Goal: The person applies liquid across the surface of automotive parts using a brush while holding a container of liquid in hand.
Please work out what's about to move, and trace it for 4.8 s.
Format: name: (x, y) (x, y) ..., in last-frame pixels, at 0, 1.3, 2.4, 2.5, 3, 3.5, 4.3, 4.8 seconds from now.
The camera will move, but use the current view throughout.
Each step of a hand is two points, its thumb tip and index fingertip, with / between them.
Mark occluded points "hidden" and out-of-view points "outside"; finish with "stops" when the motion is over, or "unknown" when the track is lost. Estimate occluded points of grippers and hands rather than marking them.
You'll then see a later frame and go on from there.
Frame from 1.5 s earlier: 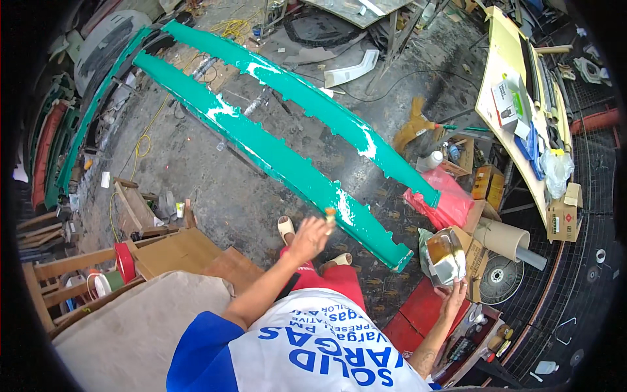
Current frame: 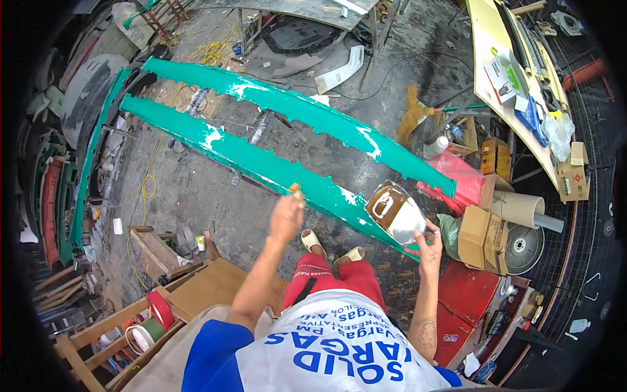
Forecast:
small wooden-handled paintbrush: (296, 194) (311, 205) (284, 183) (272, 176) (352, 212) (303, 171) (268, 166) (330, 183)
cut-open metal can of amber liquid: (396, 213) (426, 228) (419, 204) (417, 201) (414, 197) (379, 191) (351, 181) (412, 209)
left hand: (301, 205)/(304, 196) (302, 207)/(306, 204) (280, 181)/(282, 179) (275, 175)/(275, 173) (352, 212)/(352, 209) (294, 168)/(297, 168) (259, 159)/(261, 160) (334, 193)/(334, 191)
right hand: (416, 234)/(427, 221) (447, 248)/(454, 236) (441, 222)/(446, 212) (439, 216)/(445, 205) (436, 209)/(442, 198) (400, 205)/(410, 191) (374, 194)/(385, 180) (432, 229)/(442, 216)

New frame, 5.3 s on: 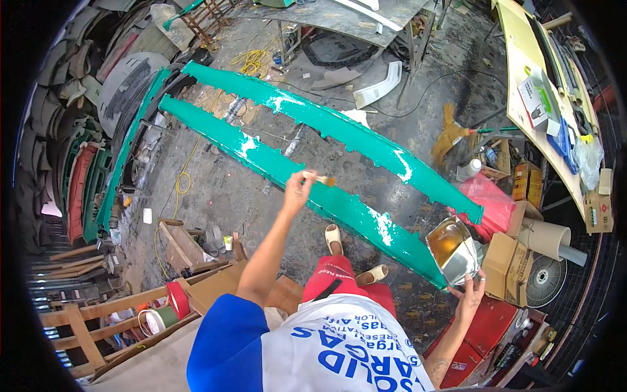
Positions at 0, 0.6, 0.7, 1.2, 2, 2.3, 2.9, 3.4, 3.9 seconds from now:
small wooden-handled paintbrush: (321, 178) (306, 173) (319, 181) (320, 187) (329, 184) (384, 212) (372, 202) (362, 204) (398, 239)
cut-open metal can of amber liquid: (454, 251) (454, 252) (454, 251) (466, 257) (477, 269) (476, 273) (476, 279) (471, 269) (467, 262)
left hand: (312, 175)/(314, 174) (300, 169)/(302, 171) (321, 187)/(322, 183) (315, 185)/(317, 185) (327, 181)/(328, 179) (387, 214)/(385, 210) (372, 196)/(369, 195) (359, 195)/(357, 197) (394, 238)/(396, 237)
right hand: (469, 275)/(477, 266) (469, 277)/(477, 268) (470, 276)/(477, 268) (482, 281)/(488, 271) (491, 293)/(497, 282) (489, 296)/(495, 285) (487, 302)/(495, 291) (486, 292)/(493, 280) (483, 286)/(490, 275)

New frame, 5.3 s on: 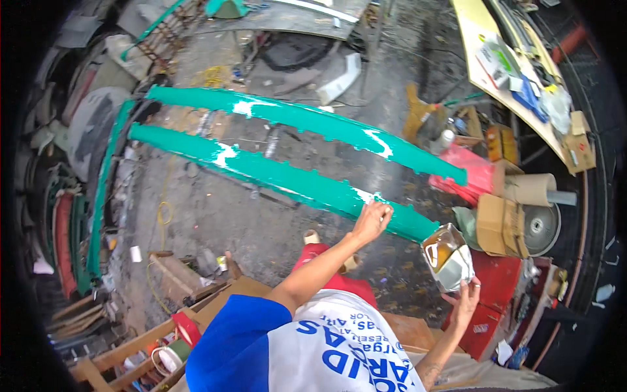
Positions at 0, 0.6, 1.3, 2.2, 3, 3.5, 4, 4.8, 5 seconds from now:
small wooden-handled paintbrush: (385, 213) (255, 176) (258, 173) (317, 192) (222, 165) (272, 166) (362, 207) (251, 169) (222, 163)
cut-open metal can of amber liquid: (448, 258) (368, 230) (295, 199) (370, 260) (370, 259) (352, 287) (340, 289) (300, 262) (288, 246)
left hand: (390, 214)/(389, 213) (249, 170)/(251, 169) (250, 167)/(255, 167) (319, 196)/(318, 195) (218, 161)/(218, 160) (270, 166)/(273, 165) (360, 210)/(364, 208) (245, 172)/(250, 171) (217, 166)/(222, 164)
right hand: (463, 282)/(470, 273) (389, 248)/(401, 235) (305, 213)/(325, 208) (377, 288)/(396, 282) (378, 290)/(389, 287) (344, 319)/(358, 318) (332, 319)/(350, 320) (286, 291)/(300, 295) (276, 276)/(290, 281)

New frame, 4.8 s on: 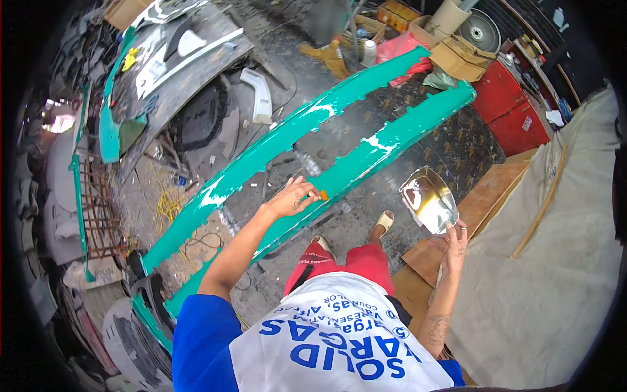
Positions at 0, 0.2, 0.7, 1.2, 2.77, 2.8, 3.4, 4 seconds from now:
small wooden-handled paintbrush: (316, 195) (288, 221) (254, 245) (359, 169) (242, 240) (243, 237) (255, 224) (246, 234)
cut-open metal can of amber liquid: (429, 200) (411, 202) (400, 204) (416, 223) (321, 227) (318, 227) (307, 230) (346, 237)
left hand: (317, 202)/(317, 197) (288, 227)/(289, 222) (258, 251)/(256, 250) (369, 164)/(362, 162) (242, 248)/(243, 241) (241, 245)/(241, 238) (248, 233)/(252, 225) (250, 232)/(247, 232)
right hand: (449, 224)/(453, 218) (434, 225)/(439, 219) (426, 224)/(431, 216) (436, 244)/(446, 231) (339, 248)/(356, 238) (335, 249)/(352, 238) (321, 250)/(341, 239) (359, 264)/(376, 254)

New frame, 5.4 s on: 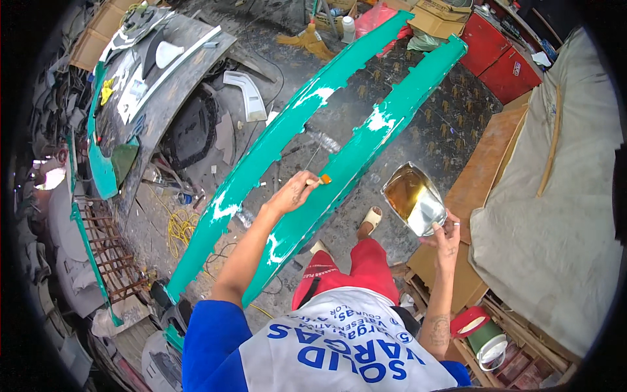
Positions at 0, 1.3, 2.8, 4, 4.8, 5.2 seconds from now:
small wooden-handled paintbrush: (318, 181) (288, 238) (275, 233) (274, 221) (287, 203) (328, 164)
cut-open metal can of amber liquid: (414, 199) (394, 212) (382, 208) (385, 213) (398, 214) (402, 195)
left hand: (317, 186)/(316, 181) (284, 247)/(285, 240) (278, 229)/(277, 228) (278, 214)/(276, 213) (291, 199)/(287, 200) (337, 154)/(331, 154)
right hand: (437, 224)/(445, 211) (416, 239)/(425, 230) (404, 237)/(415, 225) (407, 241)/(417, 229) (420, 241)/(430, 231) (427, 215)/(436, 202)

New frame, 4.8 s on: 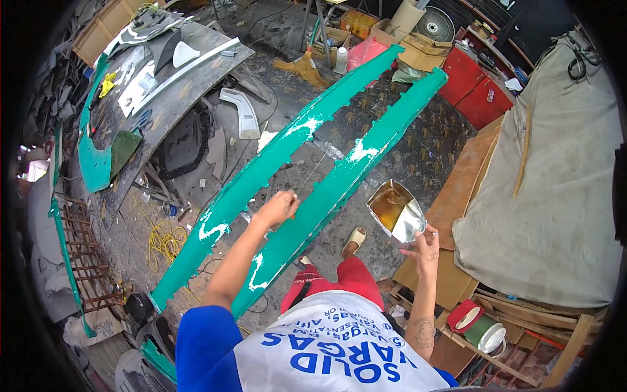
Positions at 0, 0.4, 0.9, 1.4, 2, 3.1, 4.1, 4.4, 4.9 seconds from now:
small wooden-handled paintbrush: (294, 205) (332, 171) (367, 124) (351, 139) (339, 161) (318, 160) (310, 191) (299, 198) (368, 141)
cut-open metal can of amber liquid: (397, 211) (398, 196) (409, 186) (399, 175) (400, 173) (407, 176) (401, 179) (402, 179) (416, 182)
left hand: (298, 201)/(294, 202) (340, 162)/(334, 163) (370, 125)/(366, 125) (350, 143)/(348, 138) (338, 163)/(336, 160) (310, 152)/(310, 160) (309, 207)/(312, 196) (306, 199)/(305, 198) (375, 132)/(370, 137)
right hand: (418, 232)/(424, 225) (421, 211)/(427, 202) (431, 198)/(435, 189) (421, 186)/(427, 179) (420, 182)/(427, 178) (430, 185)/(434, 177) (426, 188)/(430, 180) (427, 189)/(431, 182) (438, 192)/(443, 184)

